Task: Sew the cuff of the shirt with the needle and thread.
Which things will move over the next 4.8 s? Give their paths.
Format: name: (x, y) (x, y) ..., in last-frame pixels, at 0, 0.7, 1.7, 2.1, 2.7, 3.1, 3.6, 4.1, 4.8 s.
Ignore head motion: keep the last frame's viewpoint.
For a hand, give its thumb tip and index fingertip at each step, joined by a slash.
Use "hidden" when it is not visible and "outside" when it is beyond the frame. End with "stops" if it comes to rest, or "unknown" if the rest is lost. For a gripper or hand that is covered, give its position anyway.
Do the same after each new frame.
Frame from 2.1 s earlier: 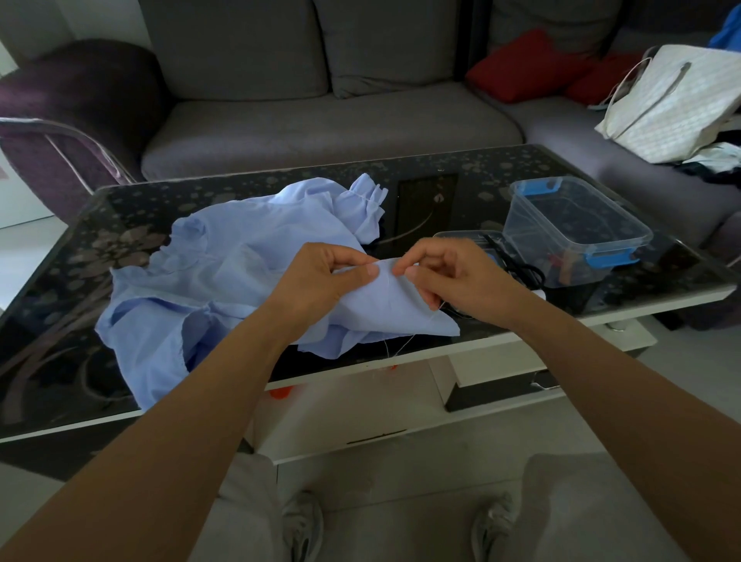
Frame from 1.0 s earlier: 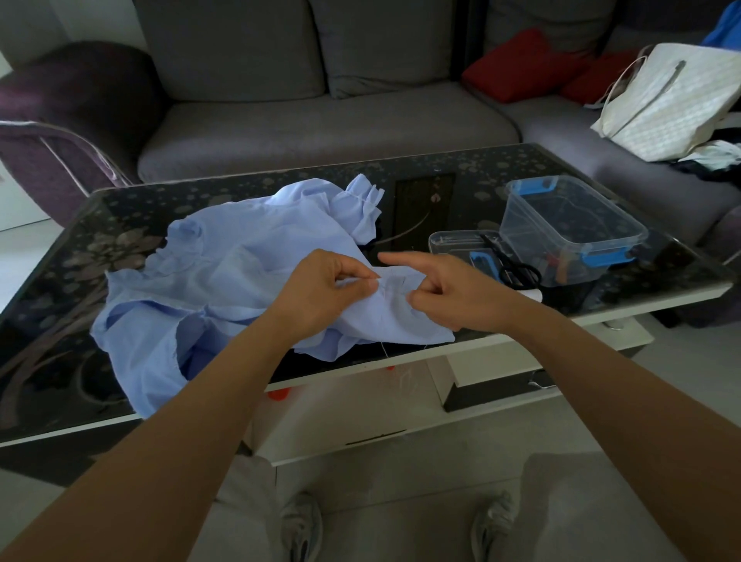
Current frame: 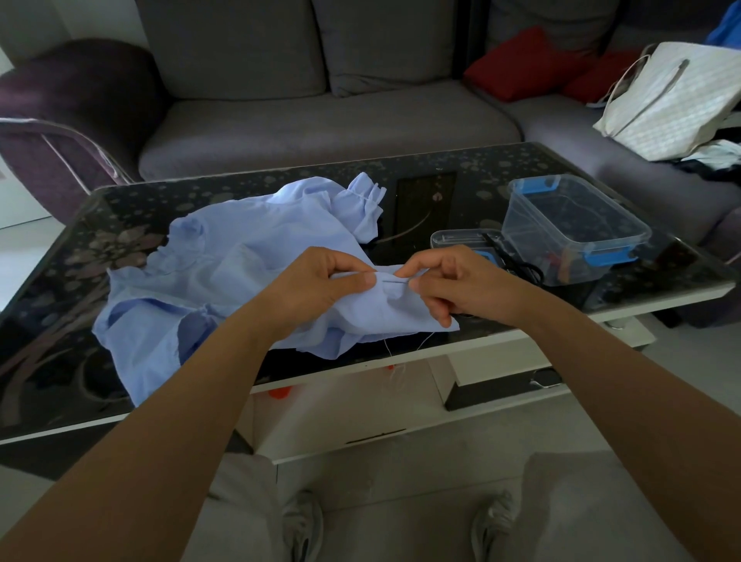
sewing needle with white thread: (393, 280) (390, 274) (388, 269) (386, 264) (359, 285) (416, 384) (385, 266) (409, 389) (373, 302)
left hand: (373, 273)/(380, 283) (369, 268)/(377, 273) (374, 265)/(384, 277) (377, 260)/(382, 275) (354, 272)/(363, 292) (350, 244)/(354, 254) (374, 246)/(367, 256) (366, 241)/(357, 250) (367, 249)/(363, 252)
right hand: (411, 281)/(391, 282) (407, 275)/(389, 278) (400, 269)/(384, 261) (388, 258)/(389, 241) (355, 283)/(364, 285) (420, 403)/(420, 412) (363, 269)/(374, 267) (406, 408)/(404, 405) (364, 302)/(364, 307)

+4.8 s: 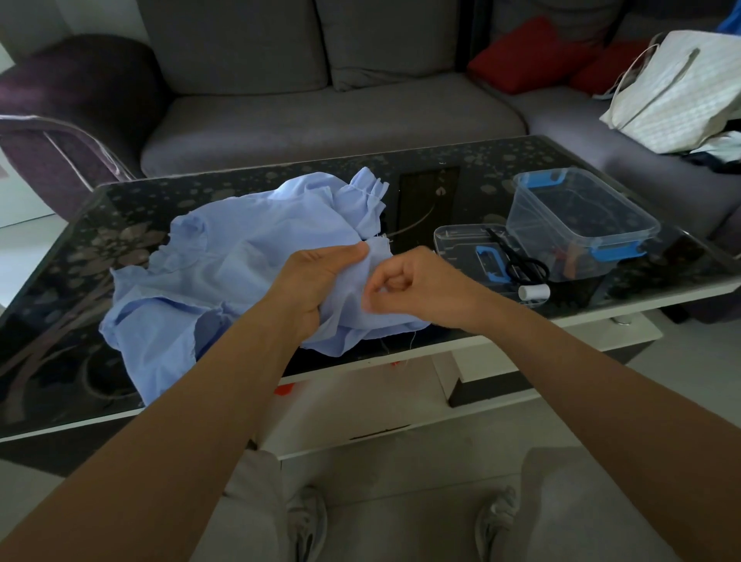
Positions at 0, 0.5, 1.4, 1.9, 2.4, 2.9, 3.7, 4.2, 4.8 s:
sewing needle with white thread: (375, 299) (400, 272) (390, 305) (398, 266) (393, 267) (415, 261) (406, 260) (402, 238) (397, 262)
left hand: (369, 245)/(365, 248) (376, 236)/(366, 243) (370, 244)/(359, 243) (374, 268)/(386, 274) (381, 267)/(386, 275) (356, 292)/(353, 279) (371, 253)/(378, 262) (365, 257)/(372, 261) (364, 255)/(373, 257)
right hand: (366, 299)/(367, 304) (383, 275)/(393, 283) (377, 311)/(380, 316) (396, 273)/(384, 272) (389, 270)/(384, 266) (397, 266)/(404, 272) (391, 268)/(396, 272) (415, 254)/(403, 240) (413, 258)/(389, 256)

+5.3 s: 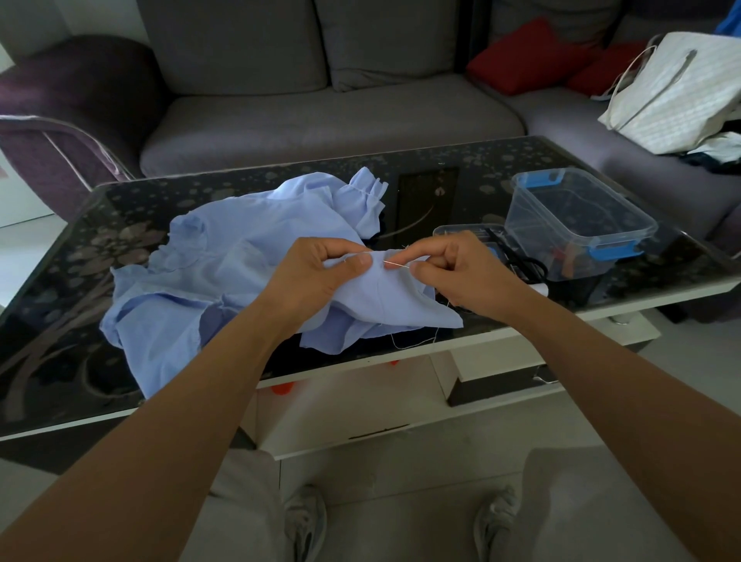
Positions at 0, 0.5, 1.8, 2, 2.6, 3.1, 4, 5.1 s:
left hand: (365, 256)/(373, 258) (371, 265)/(379, 270) (377, 262)/(383, 266) (379, 260)/(384, 264) (378, 251)/(380, 264) (383, 260)/(388, 268) (355, 241)/(358, 251) (363, 246)/(364, 254)
right hand: (415, 262)/(388, 257) (414, 275)/(393, 272) (397, 262)/(390, 274) (397, 256)/(398, 268) (397, 252)/(390, 232) (384, 258)/(383, 259) (380, 278)/(384, 271) (367, 264)/(375, 264)

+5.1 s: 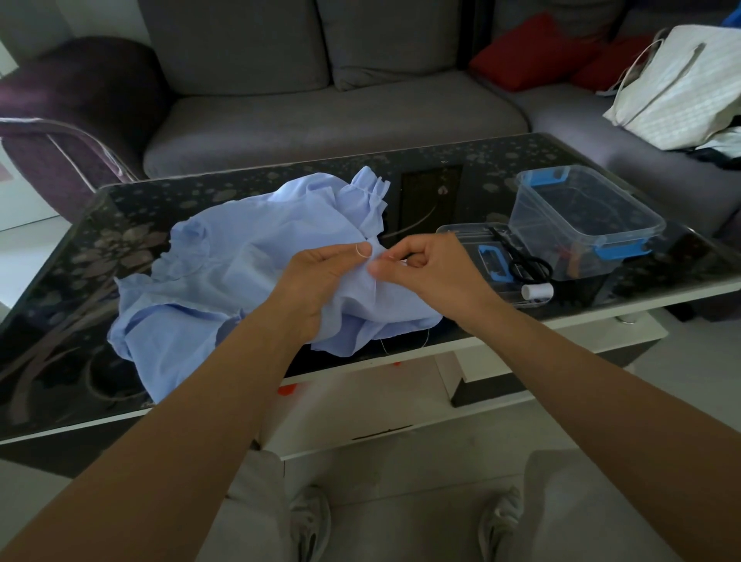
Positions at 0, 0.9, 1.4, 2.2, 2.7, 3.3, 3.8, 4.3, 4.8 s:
sewing needle with white thread: (388, 261) (401, 268) (381, 328) (403, 238) (405, 251) (396, 313) (413, 277) (397, 272) (423, 248)
left hand: (364, 247)/(366, 255) (365, 246)/(368, 251) (363, 246)/(361, 251) (379, 259)/(387, 262) (377, 258)/(385, 264) (363, 245)/(370, 256) (362, 255)/(375, 268) (361, 253)/(374, 270) (336, 250)/(341, 259)
right hand: (369, 265)/(377, 265) (386, 272)/(393, 276) (374, 330)/(373, 333) (429, 239)/(405, 237) (403, 256)/(400, 259) (396, 317)/(389, 320) (411, 275)/(403, 283) (390, 282)/(378, 254) (416, 252)/(415, 260)

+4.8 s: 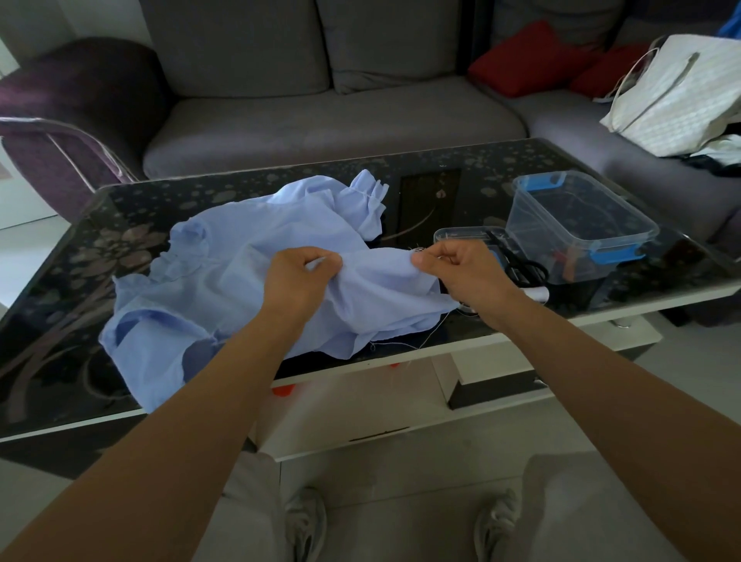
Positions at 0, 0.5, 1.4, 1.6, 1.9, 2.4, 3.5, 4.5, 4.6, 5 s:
sewing needle with white thread: (420, 251) (433, 214) (387, 268) (388, 271) (388, 276) (386, 286) (387, 275) (383, 266) (381, 272) (371, 284)
left hand: (335, 252)/(339, 261) (350, 253)/(353, 259) (361, 262)/(368, 266) (363, 263)/(369, 267) (370, 271)/(377, 277) (373, 281)/(375, 287) (371, 273)/(378, 277) (374, 265)/(379, 272) (379, 269)/(383, 274) (357, 262)/(362, 273)
right hand: (413, 255)/(412, 263) (439, 230)/(435, 216) (403, 264)/(379, 258) (404, 267)/(379, 261) (407, 282)/(373, 256) (399, 284)/(389, 291) (400, 278)/(394, 284) (385, 266)/(382, 254) (379, 270)/(379, 266) (365, 289)/(370, 292)

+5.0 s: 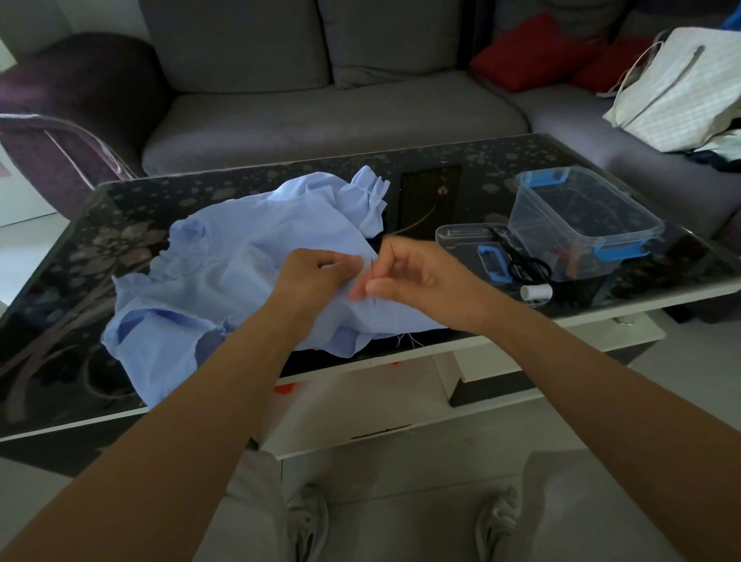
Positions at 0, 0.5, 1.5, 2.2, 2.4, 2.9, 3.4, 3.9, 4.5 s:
sewing needle with white thread: (373, 282) (399, 319) (402, 399) (386, 261) (389, 261) (381, 340) (386, 388) (413, 295) (422, 240)
left hand: (358, 260)/(363, 270) (346, 243)/(350, 256) (352, 243)/(352, 252) (365, 247)/(363, 253) (365, 248)/(361, 254) (358, 245)/(350, 250) (356, 240)/(347, 246) (354, 245)/(362, 254) (369, 261)/(370, 272)
right hand: (367, 287)/(372, 290) (397, 330)/(396, 337) (404, 419)/(403, 415) (364, 256)/(377, 256) (370, 255)/(377, 256) (372, 348)/(375, 349) (386, 397)/(388, 394) (413, 305)/(400, 309) (405, 253)/(411, 265)

